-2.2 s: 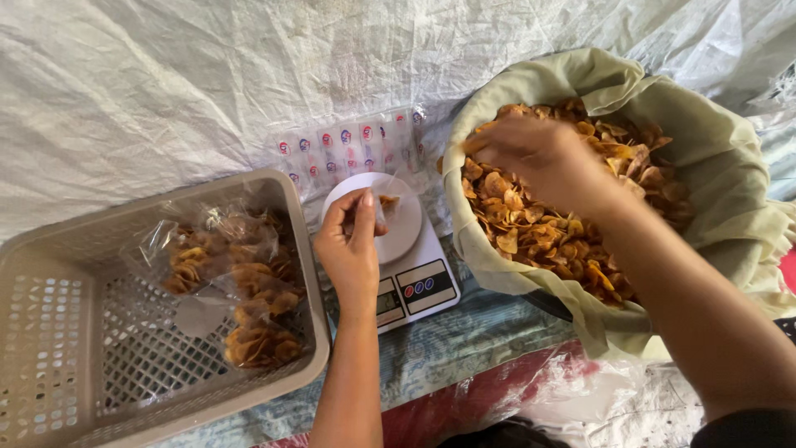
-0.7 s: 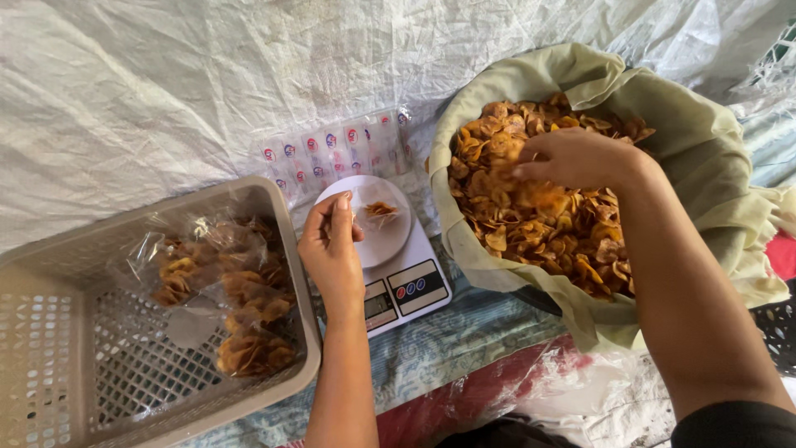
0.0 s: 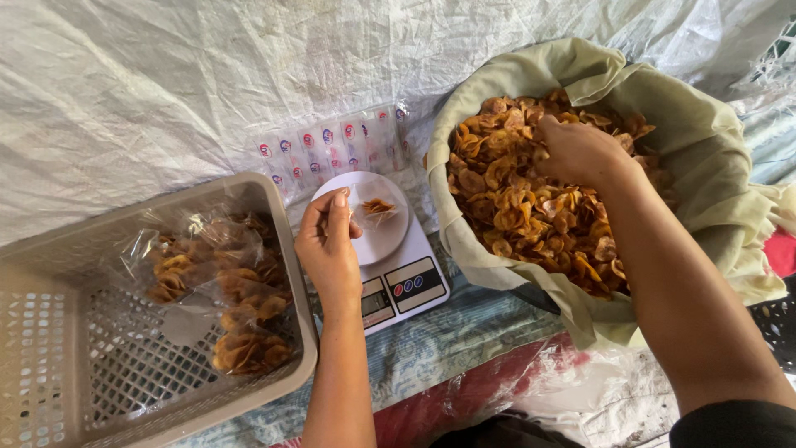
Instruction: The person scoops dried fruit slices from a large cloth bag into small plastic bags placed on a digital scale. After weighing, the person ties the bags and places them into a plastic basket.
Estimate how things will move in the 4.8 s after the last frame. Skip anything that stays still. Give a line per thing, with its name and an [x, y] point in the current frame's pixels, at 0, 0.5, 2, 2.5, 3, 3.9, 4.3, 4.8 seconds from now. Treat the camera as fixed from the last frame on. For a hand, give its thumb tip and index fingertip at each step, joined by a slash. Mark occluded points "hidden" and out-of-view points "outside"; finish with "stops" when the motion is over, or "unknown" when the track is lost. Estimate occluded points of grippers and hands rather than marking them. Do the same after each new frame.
small clear plastic bag: [374, 209] [382, 212] [370, 214] [373, 213] [371, 213] [370, 214] [366, 218] [364, 222]
dried fruit slice: hidden hidden hidden hidden hidden [533, 105] [373, 161] hidden
right hand: [536, 165]/[544, 127] [449, 163]/[449, 145] [564, 121]/[570, 114] [553, 128]/[550, 120] [573, 129]/[575, 111] [541, 96]/[527, 103] [390, 178]/[378, 171] [355, 212]/[359, 196]

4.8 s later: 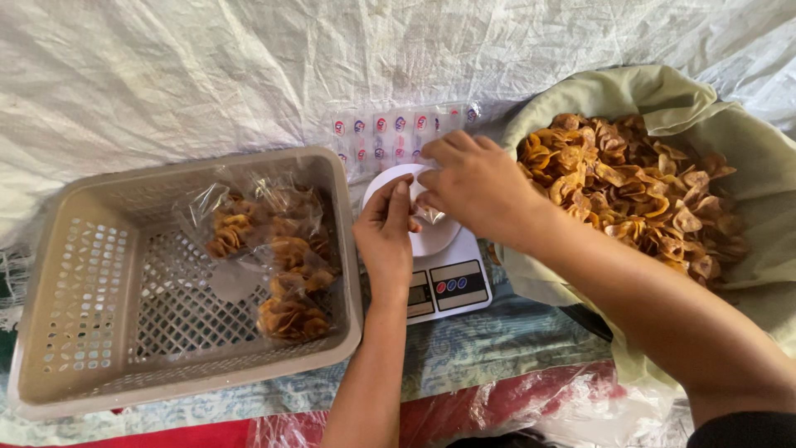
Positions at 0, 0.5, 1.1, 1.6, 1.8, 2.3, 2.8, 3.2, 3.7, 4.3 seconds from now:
dried fruit slice: hidden hidden hidden hidden [608, 200] [588, 157] [431, 205] hidden hidden hidden
right hand: [422, 200]/[428, 185] [637, 189]/[640, 153] [621, 194]/[613, 164] [626, 192]/[620, 176] [606, 217]/[610, 200] [592, 169]/[613, 169] [445, 198]/[451, 190] [573, 160]/[579, 168] [591, 172]/[592, 163] [453, 194]/[452, 184]

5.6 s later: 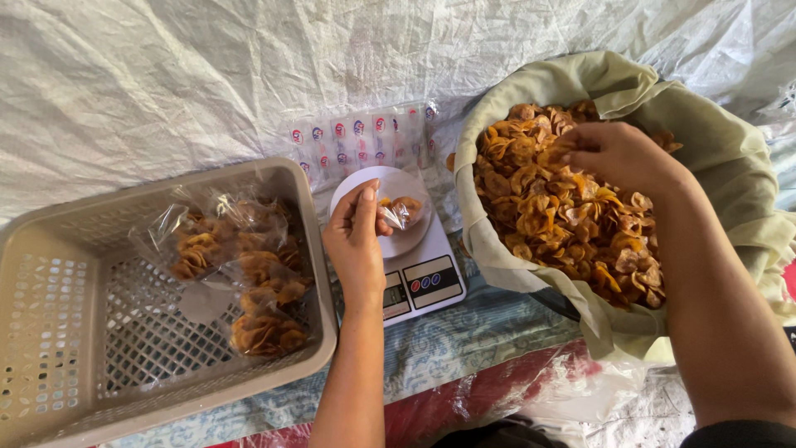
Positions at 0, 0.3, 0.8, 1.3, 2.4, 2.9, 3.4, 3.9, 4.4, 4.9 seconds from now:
small clear plastic bag: [399, 209] [402, 209] [391, 218] [399, 211] [403, 216] [399, 212] [398, 213] [398, 214] [384, 164] [377, 195]
dried fruit slice: [552, 156] [506, 136] hidden hidden hidden hidden hidden hidden hidden hidden
left hand: [369, 192]/[376, 185] [374, 193]/[380, 183] [368, 193]/[378, 184] [369, 195]/[377, 185] [372, 197]/[381, 187] [370, 195]/[379, 186] [364, 195]/[373, 188] [360, 195]/[365, 187] [336, 200]/[329, 173] [380, 197]/[368, 181]
right hand: [567, 160]/[558, 148] [526, 147]/[523, 131] [391, 206]/[386, 197] [557, 166]/[561, 157] [407, 185]/[403, 176] [512, 147]/[518, 139] [586, 180]/[578, 175] [443, 216]/[415, 176] [413, 124]/[403, 115] [413, 190]/[406, 168]

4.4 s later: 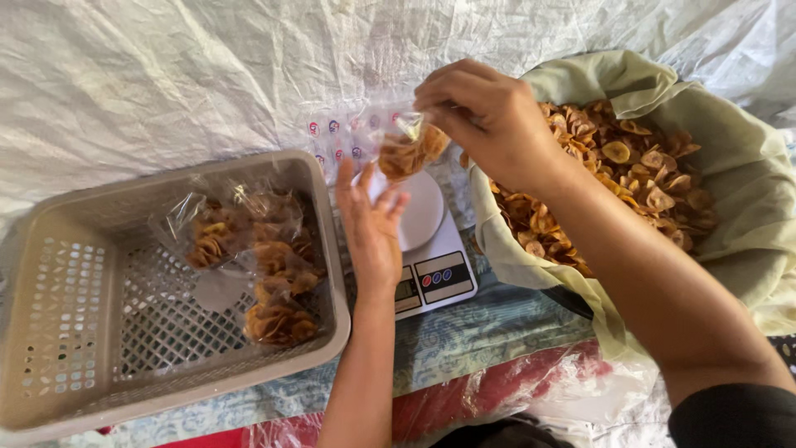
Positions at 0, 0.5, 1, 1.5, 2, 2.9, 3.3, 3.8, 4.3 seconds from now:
small clear plastic bag: [410, 147] [399, 180] [387, 185] [414, 196] stops
dried fruit slice: hidden hidden hidden hidden hidden hidden [549, 158] [516, 148] [464, 190]
left hand: [354, 187]/[347, 160] [397, 187]/[384, 171] [342, 215]/[314, 168] [320, 209]/[321, 173] [333, 207]/[344, 175] [331, 203]/[350, 179] [337, 200]/[355, 179] [406, 201]/[402, 185] [440, 201]/[439, 176]
right hand: [435, 113]/[425, 103] [431, 180]/[424, 158] [411, 184]/[401, 173] [462, 248]/[429, 226] [556, 124]/[558, 111] [545, 148]/[552, 135] [555, 157]/[562, 146] [531, 144]/[520, 137] [484, 187]/[470, 174]

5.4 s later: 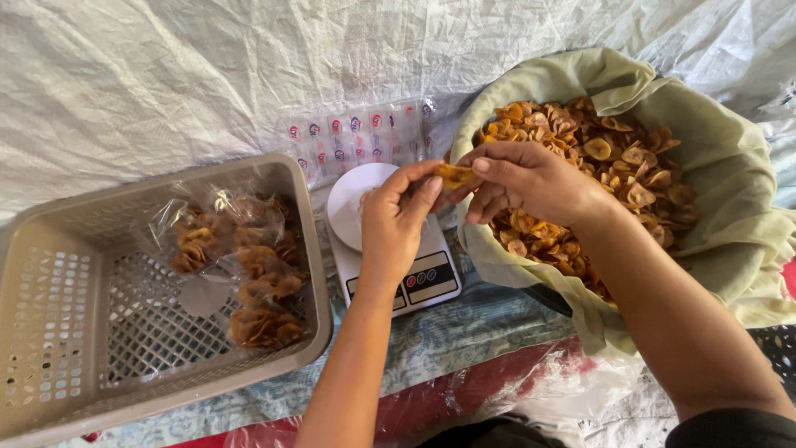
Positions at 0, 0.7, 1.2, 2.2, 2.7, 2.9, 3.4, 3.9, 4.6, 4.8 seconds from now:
dried fruit slice: [456, 175] [419, 238] hidden hidden hidden hidden hidden hidden hidden hidden
dried fruit slice: hidden hidden hidden hidden hidden hidden [477, 181] [402, 215] [397, 222] [398, 222]
left hand: [438, 179]/[440, 164] [369, 216]/[368, 182] [360, 229]/[338, 189] [381, 218]/[353, 188] [387, 211]/[360, 192] [372, 212]/[355, 195] [364, 209]/[354, 194] [416, 226]/[407, 207] [412, 226]/[393, 199] [412, 226]/[393, 199]
right hand: [480, 162]/[458, 174] [442, 248]/[426, 236] [395, 236]/[381, 219] [389, 217]/[374, 205] [510, 167]/[512, 158] [492, 184]/[506, 167] [483, 177]/[487, 172] [419, 210]/[409, 191] [405, 207]/[394, 195] [405, 206]/[394, 197]

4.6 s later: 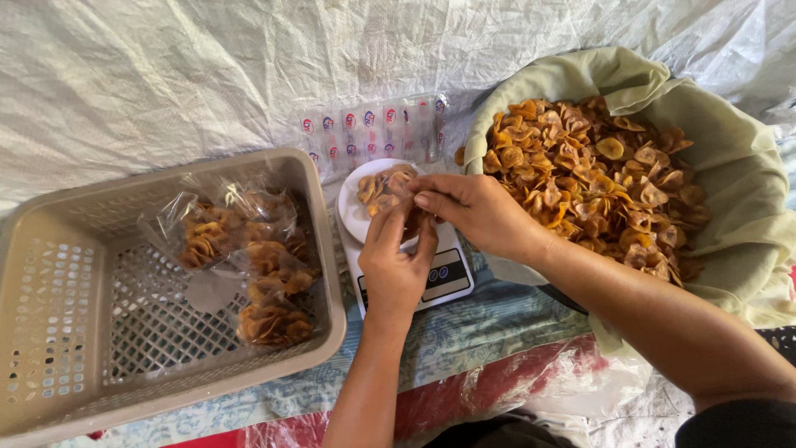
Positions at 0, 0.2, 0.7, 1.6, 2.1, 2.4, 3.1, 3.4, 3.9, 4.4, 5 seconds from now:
dried fruit slice: [414, 217] [415, 217] [426, 202] [505, 219] hidden hidden hidden hidden hidden hidden hidden
left hand: [429, 221]/[411, 193] [429, 220]/[411, 193] [420, 218]/[420, 201] [492, 222]/[490, 208] [505, 219]/[503, 202] [471, 212]/[473, 193] [373, 209]/[349, 174] [368, 214]/[343, 180] [380, 191]/[374, 189] [376, 194]/[377, 190] [387, 197]/[384, 195]
right hand: [423, 201]/[411, 189] [423, 201]/[410, 191] [461, 174]/[444, 173] [540, 160]/[547, 158] [525, 162]/[521, 143] [545, 150]/[547, 133] [423, 233]/[413, 221] [408, 229]/[385, 208] [395, 199]/[384, 183] [394, 193]/[381, 180] [605, 148]/[621, 138]

